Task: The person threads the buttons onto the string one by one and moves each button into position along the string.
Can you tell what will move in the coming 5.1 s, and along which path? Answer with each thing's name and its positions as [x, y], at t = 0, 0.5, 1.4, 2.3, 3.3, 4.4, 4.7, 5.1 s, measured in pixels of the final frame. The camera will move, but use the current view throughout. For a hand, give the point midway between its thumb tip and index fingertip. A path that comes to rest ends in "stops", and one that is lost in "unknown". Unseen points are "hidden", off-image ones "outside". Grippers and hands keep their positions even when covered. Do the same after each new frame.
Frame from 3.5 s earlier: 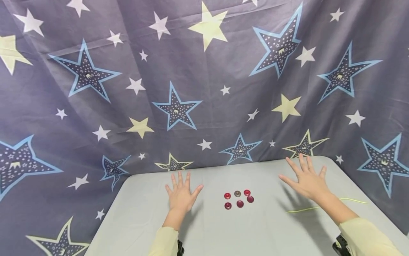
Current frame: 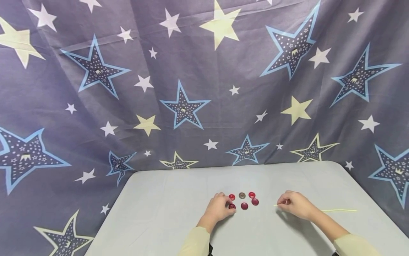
yellow string: [323, 210] [322, 211] [318, 212] [315, 214] [312, 218] [304, 217] stops
dark red button: [232, 207] [230, 205] [229, 199] [233, 199] [236, 200] [240, 201] stops
left hand: [229, 207] [227, 206] [226, 200] [230, 199] [232, 199] [236, 200] stops
right hand: [273, 205] [269, 204] [262, 201] [254, 200] [248, 200] [243, 202] stops

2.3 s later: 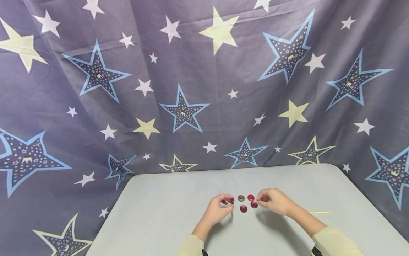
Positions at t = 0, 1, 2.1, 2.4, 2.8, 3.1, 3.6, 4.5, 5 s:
yellow string: [311, 212] [306, 214] [299, 214] [299, 214] [299, 214] [299, 214] [298, 215] [296, 215] [269, 218]
dark red button: [232, 201] [235, 202] [239, 202] stops
left hand: [229, 201] [232, 201] [235, 202] stops
right hand: [253, 202] [247, 202] [242, 204] [241, 204] [241, 204] [240, 204] [239, 205] stops

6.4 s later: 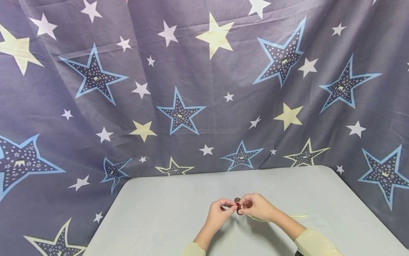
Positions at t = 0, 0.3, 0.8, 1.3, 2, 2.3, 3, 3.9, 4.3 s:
yellow string: [263, 220] [263, 220] [295, 216] [296, 216] [244, 209] [246, 209] [249, 210] [252, 211] [254, 211]
dark red button: [238, 206] [238, 207] [240, 207] [242, 208] [250, 209] [251, 209] [256, 210] [259, 211] [261, 211]
left hand: [231, 205] [231, 206] [232, 207] [231, 207] [230, 208] [230, 209] [228, 210] stops
right hand: [235, 210] [233, 206] [235, 209] [237, 209] [245, 210] [246, 209] [251, 210] [254, 211] [256, 211]

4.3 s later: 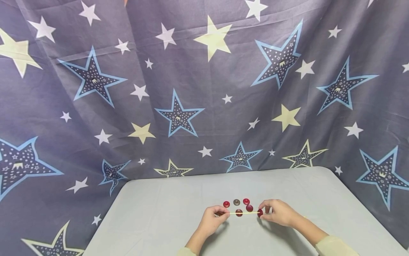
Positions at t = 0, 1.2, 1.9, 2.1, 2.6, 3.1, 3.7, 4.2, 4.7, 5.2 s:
yellow string: [252, 213] [258, 213] [261, 213] [261, 213] [263, 213] [264, 213] [265, 215] stops
dark red button: [260, 213] [267, 212] [270, 212] [270, 213] [273, 212] [275, 212] stops
right hand: [255, 212] [261, 213] [265, 213] [265, 213] [268, 213] [269, 213] [270, 214] [270, 212] [271, 205] [266, 203]

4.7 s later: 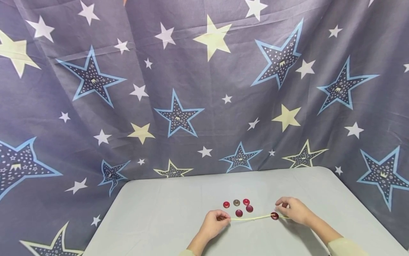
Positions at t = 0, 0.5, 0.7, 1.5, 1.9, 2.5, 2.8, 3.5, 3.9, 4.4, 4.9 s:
yellow string: [267, 216] [267, 216] [267, 216] [267, 216] [263, 217] [289, 219] [285, 218] [283, 218] [284, 218] [286, 218] [291, 219]
left hand: [226, 219] [226, 217] [226, 216] [229, 212] [231, 211] [232, 209] [233, 209] [233, 211] stops
right hand: [271, 206] [266, 203] [263, 203] [252, 203] [245, 206] [237, 210] [235, 212] [235, 214] [238, 213] [241, 212] [242, 209]

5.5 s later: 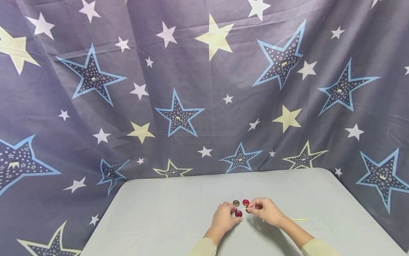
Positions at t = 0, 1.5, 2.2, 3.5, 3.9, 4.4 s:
yellow string: [263, 220] [263, 220] [263, 219] [291, 220] stops

